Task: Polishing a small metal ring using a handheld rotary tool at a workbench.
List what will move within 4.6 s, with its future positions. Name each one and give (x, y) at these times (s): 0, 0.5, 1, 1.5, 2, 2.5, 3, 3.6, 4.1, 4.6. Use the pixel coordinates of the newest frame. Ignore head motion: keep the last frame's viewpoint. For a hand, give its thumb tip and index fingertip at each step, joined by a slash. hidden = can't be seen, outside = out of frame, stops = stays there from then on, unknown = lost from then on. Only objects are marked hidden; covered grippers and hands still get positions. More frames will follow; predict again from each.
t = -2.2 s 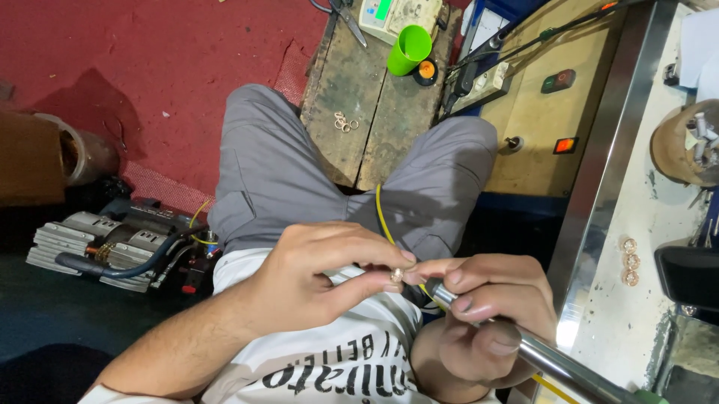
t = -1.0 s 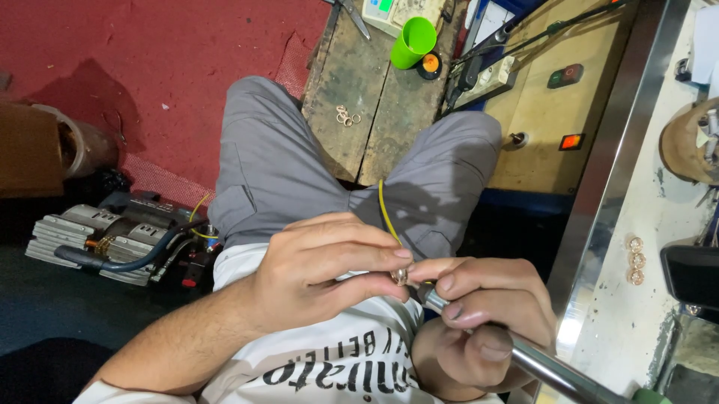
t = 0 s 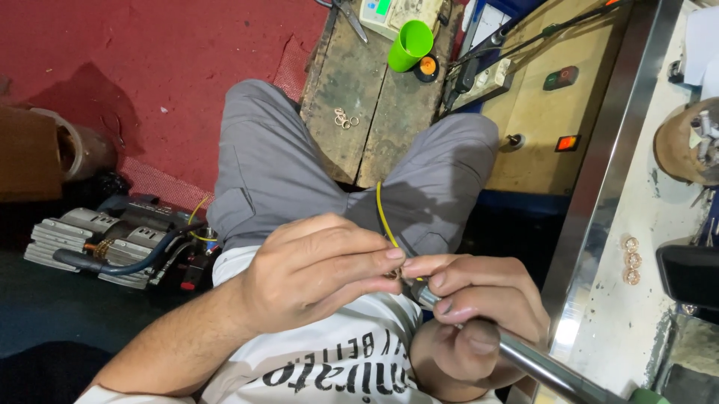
right hand: (490, 334)/(445, 309) (483, 332)/(440, 301) (487, 328)/(442, 295) (483, 316)/(443, 298) (480, 324)/(437, 302) (477, 325)/(438, 301) (482, 327)/(437, 302) (477, 323)/(437, 302) (477, 323)/(437, 302) (468, 322)/(430, 301)

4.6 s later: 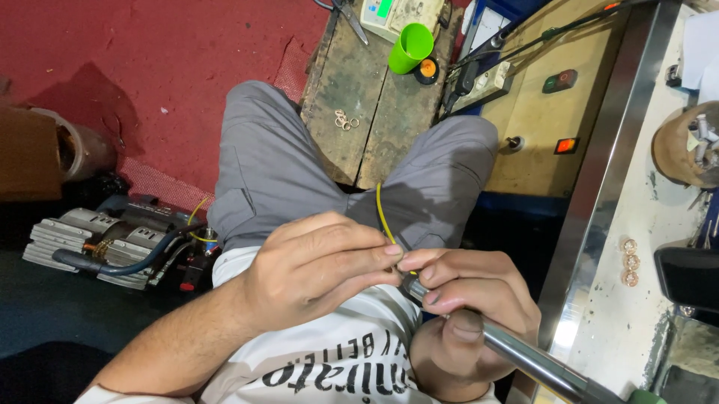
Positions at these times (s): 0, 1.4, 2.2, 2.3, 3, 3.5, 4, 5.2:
silver rotary tool handpiece: (497, 337) (497, 338) (500, 342) (502, 341) (497, 340) (522, 318) (521, 334) (503, 336)
left hand: (397, 282)/(398, 256) (396, 283)/(391, 252) (397, 289)/(394, 257) (398, 288)/(396, 259) (396, 287)/(398, 262) (396, 279)/(402, 245) (397, 275)/(399, 236) (395, 282)/(389, 249)
right hand: (469, 321)/(431, 301) (470, 322)/(431, 300) (478, 327)/(434, 305) (478, 322)/(437, 302) (471, 323)/(431, 302) (514, 331)/(507, 287) (511, 338)/(463, 291) (485, 327)/(443, 294)

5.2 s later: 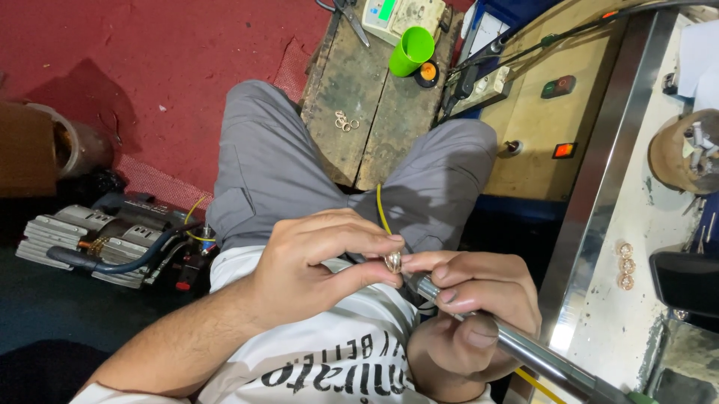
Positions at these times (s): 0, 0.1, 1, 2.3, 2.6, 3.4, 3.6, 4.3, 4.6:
right hand: (490, 327)/(446, 295) (485, 327)/(444, 296) (483, 325)/(440, 295) (481, 317)/(443, 291) (480, 318)/(442, 289) (473, 310)/(439, 290) (474, 313)/(439, 289) (477, 317)/(441, 296) (483, 317)/(444, 296)

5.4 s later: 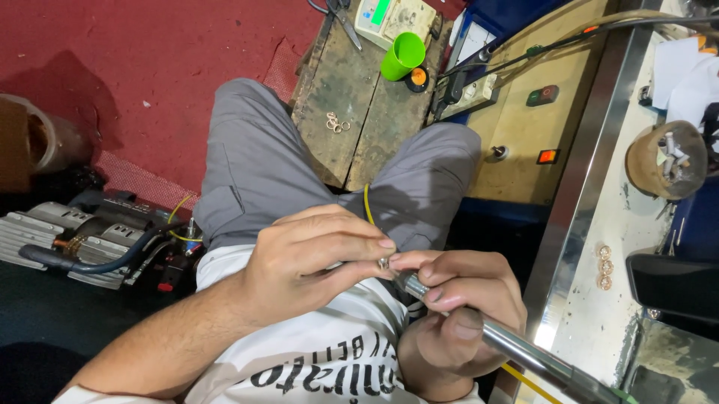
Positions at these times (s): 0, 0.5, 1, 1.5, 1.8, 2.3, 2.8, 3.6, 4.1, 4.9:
left hand: (388, 272)/(384, 253) (391, 278)/(382, 254) (395, 289)/(383, 253) (395, 295)/(387, 254) (394, 297)/(386, 255) (392, 298)/(381, 256) (391, 294)/(383, 251) (391, 289)/(380, 250) stops
right hand: (473, 312)/(436, 296) (474, 314)/(437, 296) (476, 317)/(439, 294) (481, 326)/(441, 304) (483, 330)/(444, 310) (483, 327)/(441, 310) (478, 329)/(438, 305) (475, 326)/(435, 299) stops

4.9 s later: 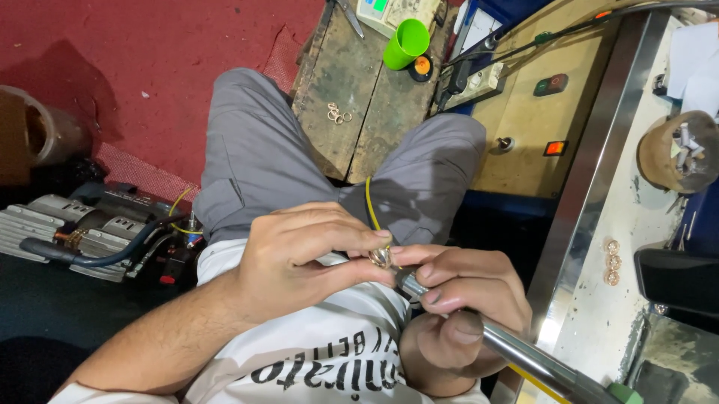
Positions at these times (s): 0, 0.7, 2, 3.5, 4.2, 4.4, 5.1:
right hand: (478, 326)/(433, 296) (484, 324)/(439, 294) (483, 325)/(438, 300) (485, 317)/(441, 292) (483, 316)/(438, 294) (479, 326)/(434, 293) (481, 312)/(443, 294)

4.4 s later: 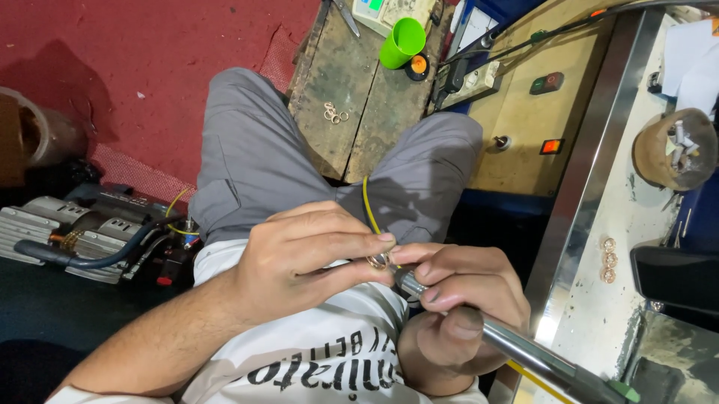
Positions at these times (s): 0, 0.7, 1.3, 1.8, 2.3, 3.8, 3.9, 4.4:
small rose-gold metal ring: (379, 259) (381, 262) (381, 262) (378, 259) (372, 239) (423, 209) (420, 207) (441, 205)
silver rotary tool handpiece: (493, 332) (499, 330) (498, 338) (489, 336) (533, 319) (486, 247) (481, 242) (492, 261)
left hand: (391, 280)/(385, 246) (394, 284)/(385, 249) (395, 290)/(383, 248) (392, 285)/(384, 247) (391, 264)/(384, 221) outside outside (302, 138)/(300, 149)
right hand: (475, 325)/(430, 293) (477, 311)/(439, 293) (480, 330)/(433, 299) (470, 325)/(430, 298) (543, 342)/(492, 278) (434, 228)/(466, 239) (432, 224)/(465, 234) (443, 227)/(480, 241)

